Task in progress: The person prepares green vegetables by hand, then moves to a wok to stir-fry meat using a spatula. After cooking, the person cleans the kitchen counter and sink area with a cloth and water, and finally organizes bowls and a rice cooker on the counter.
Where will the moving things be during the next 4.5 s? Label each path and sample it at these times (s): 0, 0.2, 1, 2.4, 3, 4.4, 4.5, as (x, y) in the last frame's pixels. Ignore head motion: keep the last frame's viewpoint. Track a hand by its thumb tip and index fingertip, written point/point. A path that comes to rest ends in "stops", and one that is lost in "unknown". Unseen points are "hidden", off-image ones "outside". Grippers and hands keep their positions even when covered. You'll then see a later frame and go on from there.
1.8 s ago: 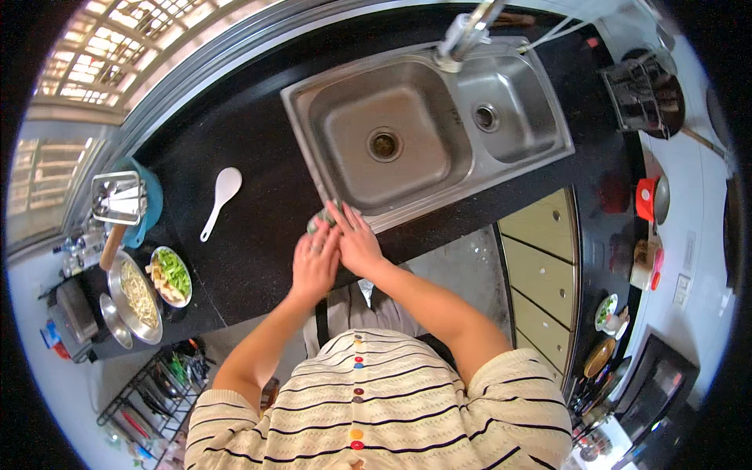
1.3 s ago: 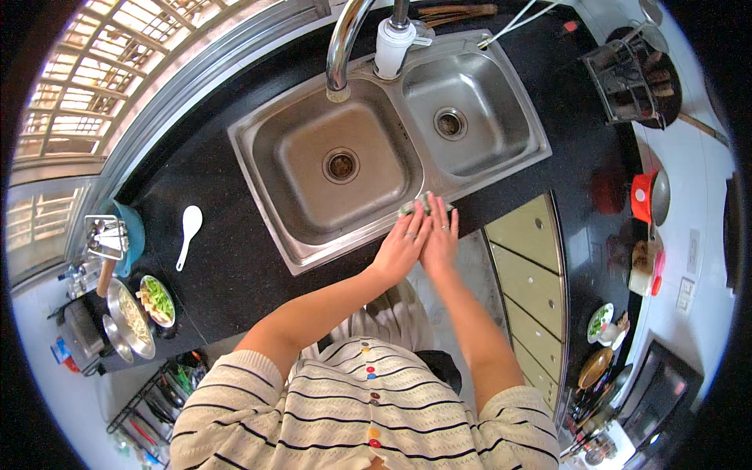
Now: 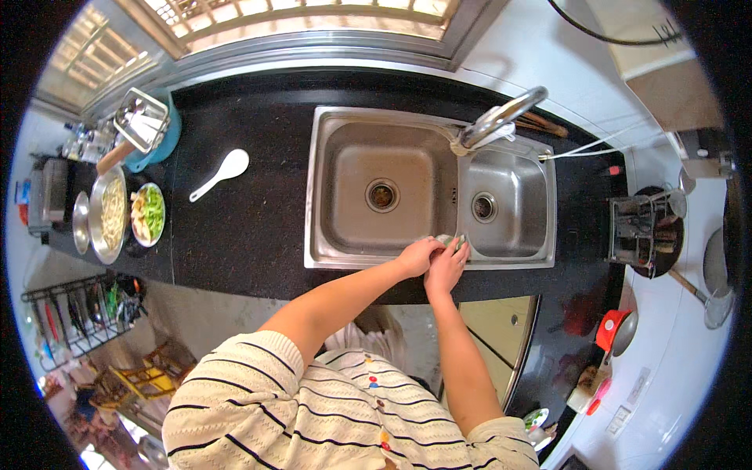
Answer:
green striped cloth: (449, 243) (411, 246) (260, 251) (300, 246) (263, 260) (132, 213) (130, 224)
plate of tofu and green peppers: (148, 214) (148, 214) (148, 214) (208, 189) (196, 189) stops
left hand: (434, 257)/(441, 246) (412, 246)/(415, 233) (290, 225)/(294, 213) (213, 211)/(206, 202) (299, 286)/(303, 270) (168, 226)/(165, 209) (165, 240)/(162, 221)
right hand: (439, 248)/(459, 236) (418, 253)/(427, 245) (307, 255)/(309, 244) (348, 232)/(367, 217) (316, 264)/(320, 260) (173, 220)/(166, 212) (171, 228)/(163, 221)

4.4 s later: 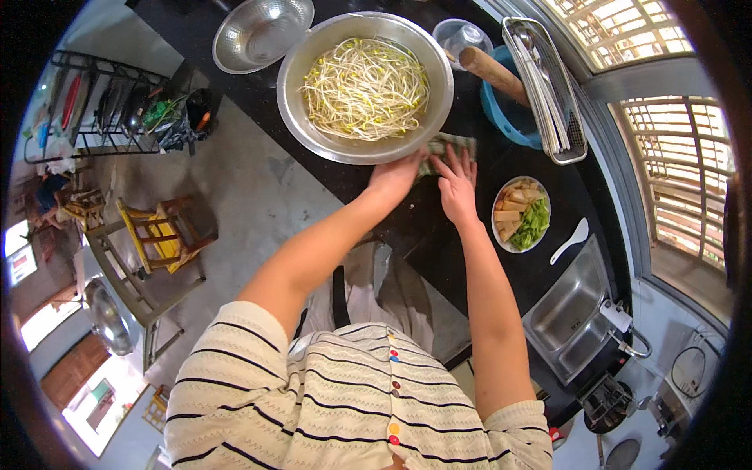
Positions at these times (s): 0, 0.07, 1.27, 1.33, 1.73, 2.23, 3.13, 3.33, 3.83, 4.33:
green striped cloth: (447, 152) (431, 160) (542, 326) (542, 330) (529, 329) (534, 310) (511, 307) (511, 307) hidden hidden
large steel bowl of bean sprouts: (365, 88) (365, 88) (365, 88) (365, 88) (365, 88) (365, 88) (354, 84) (355, 79) (305, 59) hidden
small steel colander bowl: (262, 32) (262, 32) (262, 32) (262, 32) (262, 32) (262, 32) (253, 31) (254, 30) (125, 74) (56, 140)
left hand: (410, 164)/(420, 142) (393, 174)/(406, 151) (511, 317)/(523, 311) (514, 316)/(519, 311) (483, 312)/(499, 308) (496, 293)/(512, 287) (263, 68)/(257, 76) (271, 63)/(270, 56) (156, 114)/(168, 106) (83, 152)/(88, 145)
right hand: (441, 180)/(433, 158) (431, 185)/(422, 164) (511, 325)/(523, 318) (521, 326)/(527, 320) (490, 324)/(495, 314) (505, 309)/(512, 297) (388, 162)/(402, 141) (382, 164)/(397, 140) (201, 63)/(218, 46) (91, 120)/(101, 102)

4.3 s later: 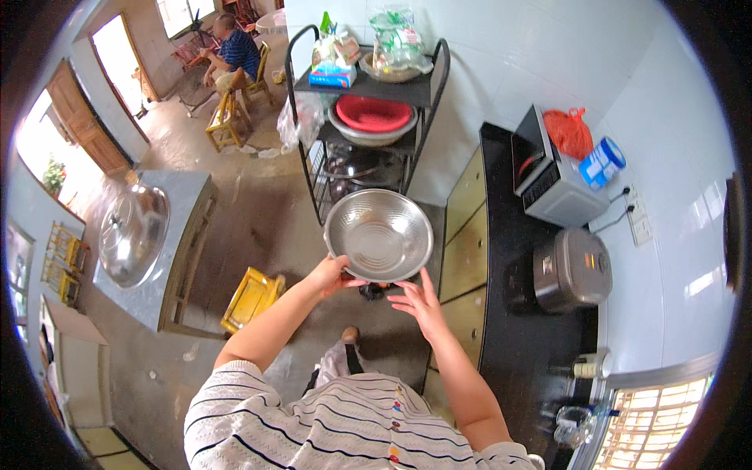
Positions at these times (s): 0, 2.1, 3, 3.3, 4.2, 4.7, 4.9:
small steel colander bowl: (378, 235) hidden (356, 169) (363, 169) (370, 130) (373, 113) (373, 113)
red plastic basin: (374, 113) (369, 139) (374, 170) (366, 158) (380, 132) (369, 119) (369, 119)
left hand: (352, 261)/(359, 254) (343, 163)/(354, 166) (317, 172)/(314, 161) (322, 179)/(324, 179) (342, 122)/(336, 131) (349, 180)/(338, 174) (434, 233)/(437, 221)
right hand: (409, 287)/(422, 266) (403, 162)/(409, 161) (406, 190)/(405, 190) (405, 177)/(403, 180) (421, 218)/(419, 216) (587, 246)/(592, 241) (622, 237)/(631, 224)

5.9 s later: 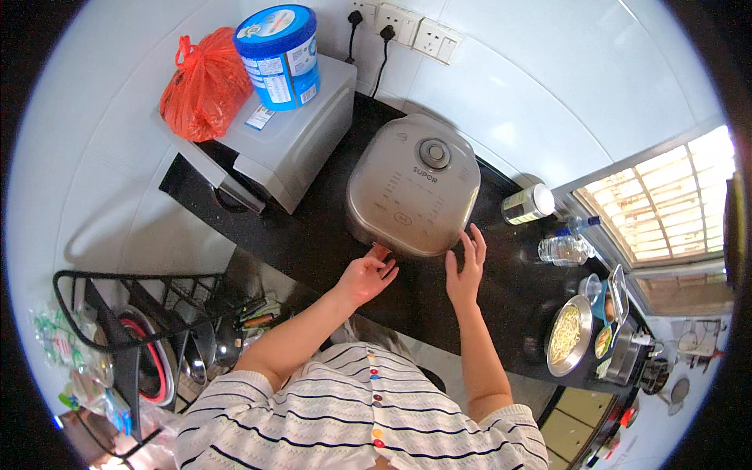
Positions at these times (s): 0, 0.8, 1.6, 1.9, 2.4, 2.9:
grey rice cooker lid: (415, 184) (460, 112) (475, 102) stops
left hand: (379, 264)/(383, 245) (364, 261)/(370, 250) (422, 331)/(429, 325) (453, 368)/(453, 362) (497, 392)/(493, 386) (539, 388)/(532, 382)
right hand: (451, 250)/(462, 229) (538, 150)/(532, 132) (448, 378)/(456, 368) (498, 379)/(492, 373) (549, 382)/(543, 378) (561, 378)/(556, 376)

